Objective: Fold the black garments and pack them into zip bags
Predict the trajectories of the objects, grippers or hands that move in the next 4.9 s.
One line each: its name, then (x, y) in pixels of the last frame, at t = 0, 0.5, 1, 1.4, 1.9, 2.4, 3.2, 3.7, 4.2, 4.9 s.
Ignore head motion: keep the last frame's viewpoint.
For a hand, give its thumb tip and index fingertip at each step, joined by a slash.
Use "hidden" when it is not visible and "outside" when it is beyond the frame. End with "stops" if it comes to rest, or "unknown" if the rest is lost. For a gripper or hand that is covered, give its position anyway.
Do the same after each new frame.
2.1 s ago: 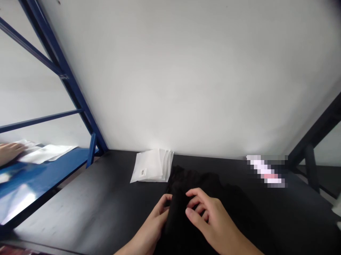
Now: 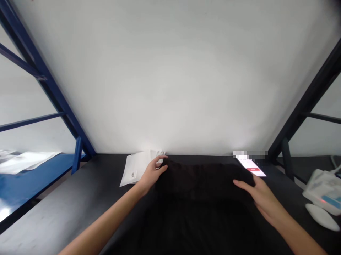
pile of black garments: (202, 209) (202, 212) (201, 214) (201, 214) (201, 214) (201, 214) (201, 214) (203, 210) (216, 186) (217, 183)
left hand: (172, 166)/(168, 159) (166, 167)/(162, 169) (145, 240)/(156, 226) (198, 199)/(202, 184) (197, 180)/(191, 186) (195, 170)/(195, 164) (187, 235)/(190, 189) (179, 238)/(181, 199) (217, 242)/(228, 230) (213, 213)/(211, 188)
right hand: (232, 177)/(231, 171) (239, 185)/(240, 184) unknown

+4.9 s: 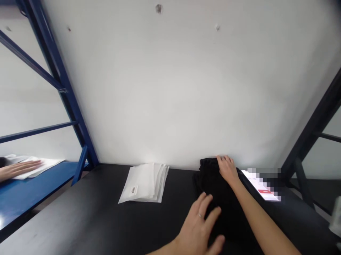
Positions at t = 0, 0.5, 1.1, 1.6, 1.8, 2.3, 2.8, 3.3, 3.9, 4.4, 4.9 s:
pile of black garments: (226, 205) (227, 198) (230, 198) stops
stack of white zip bags: (145, 183) (145, 183) (145, 183) (145, 183) (144, 183) (147, 182) (140, 182) (133, 181) stops
left hand: (223, 243)/(220, 211) (210, 217)/(209, 188) (190, 205)/(191, 187) (187, 200)/(187, 185) (172, 180)/(168, 169) (165, 182)/(163, 174) unknown
right hand: (212, 164)/(214, 158) (207, 177)/(207, 165) (202, 186)/(203, 174) stops

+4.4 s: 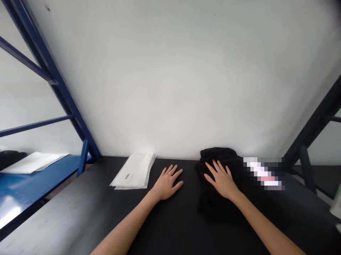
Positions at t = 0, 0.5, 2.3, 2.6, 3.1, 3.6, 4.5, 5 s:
black garment: hidden hidden hidden hidden hidden hidden (220, 210) (210, 222)

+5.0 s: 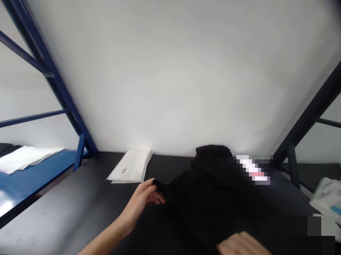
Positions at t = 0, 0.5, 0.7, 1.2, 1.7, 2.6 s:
black garment: (202, 212) (157, 211) (165, 217) (163, 219) (165, 217) (162, 237)
left hand: (160, 185)/(159, 188) (151, 178)/(147, 175) (147, 178)/(148, 169) (150, 177)/(152, 170) (152, 172)/(157, 163) outside/(133, 241)

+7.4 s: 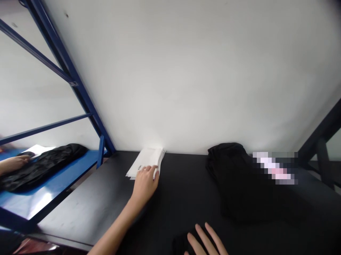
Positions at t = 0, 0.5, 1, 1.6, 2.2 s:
black garment: hidden hidden (207, 237) (219, 225) (215, 238)
frosted zip bag: hidden (145, 163) (144, 163) (175, 213) (180, 218)
left hand: (156, 172)/(158, 171) (157, 166)/(153, 161) (157, 164)/(154, 159) (193, 232)/(196, 245) (198, 224)/(192, 235)

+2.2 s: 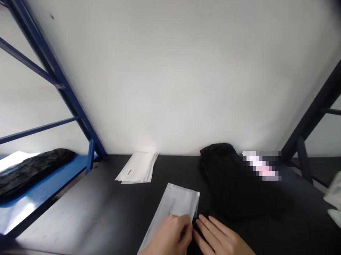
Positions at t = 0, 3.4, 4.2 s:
black garment: (205, 237) (190, 229) (201, 237)
frosted zip bag: (172, 220) (188, 227) (201, 233)
left hand: (189, 225)/(183, 236) (208, 241)/(212, 230) (203, 208)/(204, 211)
right hand: (207, 240)/(195, 230) (212, 211)/(212, 209) (202, 198)/(206, 202)

